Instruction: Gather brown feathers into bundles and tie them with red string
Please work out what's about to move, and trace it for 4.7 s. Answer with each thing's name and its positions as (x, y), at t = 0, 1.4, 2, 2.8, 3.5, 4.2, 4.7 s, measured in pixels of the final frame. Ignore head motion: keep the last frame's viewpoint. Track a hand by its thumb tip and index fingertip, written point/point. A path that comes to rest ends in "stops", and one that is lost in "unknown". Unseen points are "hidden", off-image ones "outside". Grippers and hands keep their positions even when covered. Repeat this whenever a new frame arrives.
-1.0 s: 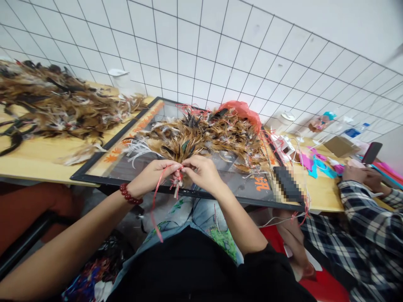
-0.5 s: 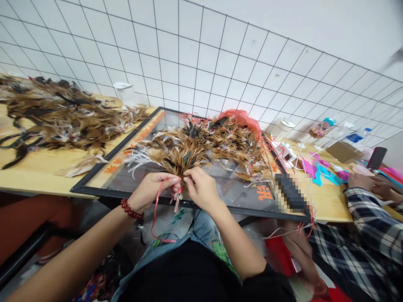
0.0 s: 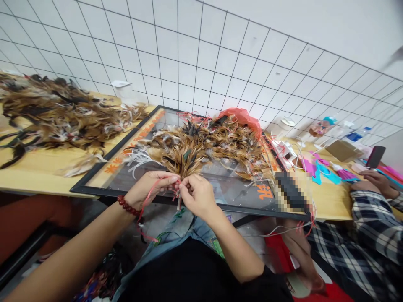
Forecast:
left hand: (182, 180)/(181, 181) (171, 182)/(177, 180) (167, 179)/(166, 185) (184, 186)/(186, 188) (180, 183)/(181, 185) (178, 186)/(180, 184) (173, 185)/(179, 182)
right hand: (182, 185)/(182, 189) (189, 186)/(188, 184) (196, 181)/(195, 187) (183, 187)/(181, 194) (190, 181)/(190, 183) (182, 179)/(170, 176) (184, 177)/(176, 180)

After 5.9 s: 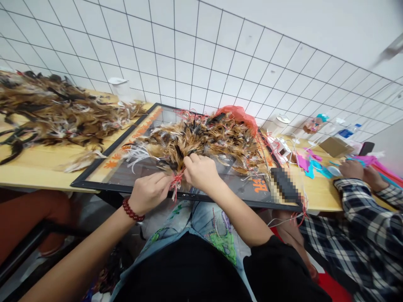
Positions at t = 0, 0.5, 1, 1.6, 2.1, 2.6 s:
brown feather bundle with black tip: (183, 148) (182, 152) (180, 143) (182, 82) (209, 115) (199, 117)
left hand: (169, 181)/(174, 181) (170, 183)/(169, 189) (183, 179)/(180, 181) (191, 140)/(189, 143) (191, 148)/(188, 152) (183, 145)/(178, 145)

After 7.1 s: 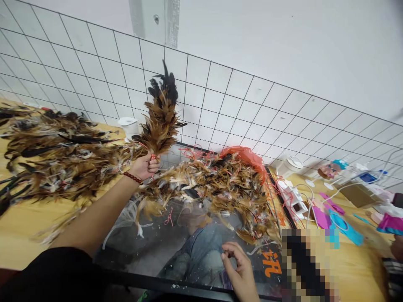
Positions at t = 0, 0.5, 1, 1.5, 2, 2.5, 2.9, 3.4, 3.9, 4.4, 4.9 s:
brown feather bundle with black tip: (160, 119) (186, 112) (197, 115) (185, 116) (184, 121) (189, 128) (194, 125) (195, 126) (203, 128) (209, 133) (206, 129)
red string: (153, 157) (168, 147) (189, 160) (185, 161) (181, 162) (188, 168) (178, 161) (179, 162) (181, 163) stops
left hand: (155, 154)/(157, 157) (176, 148)/(169, 151) (193, 155)/(187, 158) (185, 153)/(181, 159) (181, 158)/(187, 162) (193, 161)/(188, 164) (189, 161)/(181, 159) (189, 162)/(181, 160) (191, 164)/(183, 162) (195, 168)/(189, 161) (194, 166)/(188, 162)
right hand: (224, 254)/(221, 251) (224, 253)/(220, 251) (224, 253)/(220, 251) (224, 253)/(220, 251) (224, 254)/(220, 251) (224, 254)/(221, 252) (224, 253)/(220, 251) (225, 250)/(220, 245) (220, 138)/(217, 124) (220, 135)/(217, 117) (221, 136)/(225, 121)

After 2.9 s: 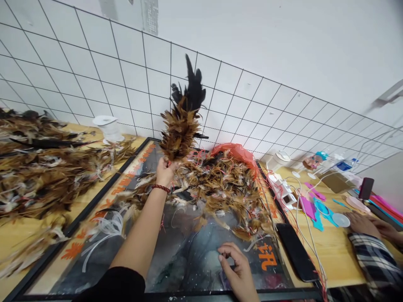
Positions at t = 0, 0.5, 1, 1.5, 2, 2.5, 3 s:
brown feather bundle with black tip: (182, 122) (184, 124) (192, 126) (200, 131) (196, 126) (183, 125) (176, 123)
red string: (167, 163) (168, 163) (171, 165) stops
left hand: (179, 162)/(170, 160) (179, 163)/(170, 162) (182, 165)/(173, 163) (186, 169)/(180, 162) (185, 167)/(179, 163) (180, 161)/(177, 167) (175, 158)/(176, 167)
right hand: (221, 254)/(218, 253) (223, 252)/(217, 247) (212, 137)/(207, 121) (211, 133)/(207, 113) (212, 134)/(216, 117) (198, 164)/(196, 151) (180, 258)/(174, 251)

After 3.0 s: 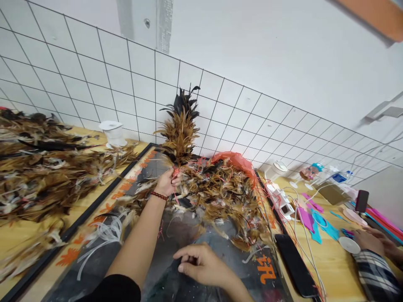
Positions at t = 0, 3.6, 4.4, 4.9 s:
brown feather bundle with black tip: (180, 131) (176, 155) stops
red string: (175, 173) (148, 158) stops
left hand: (177, 165)/(177, 173) (152, 165)/(144, 160) unknown
right hand: (178, 268)/(171, 260) (175, 273)/(169, 267) (218, 251)/(211, 235) (268, 266)/(281, 244)

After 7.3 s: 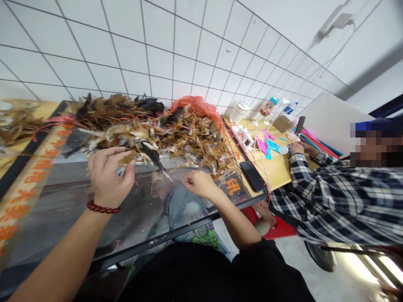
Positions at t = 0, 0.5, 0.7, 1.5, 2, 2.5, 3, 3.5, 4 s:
small brown feather: (181, 180) (168, 164) (156, 164) (153, 161) (153, 161) (155, 162) (154, 161) (167, 168) (165, 169)
small brown feather: hidden hidden hidden hidden hidden (227, 149) (222, 165) (175, 157) (168, 160)
left hand: (135, 163)/(131, 155) (171, 162)/(168, 163) (154, 158)/(153, 162) (155, 159)/(154, 163) (154, 160)/(155, 163) (156, 160)/(155, 164) (155, 159)/(155, 162) (168, 165)/(165, 168) (170, 168)/(169, 170)
right hand: (183, 181)/(186, 187) (168, 165)/(166, 165) (193, 171)/(191, 167) (217, 143)/(218, 143) (227, 173)/(233, 172) (229, 152)/(229, 152) (225, 177)/(226, 173) (178, 156)/(183, 157) (170, 156)/(173, 157)

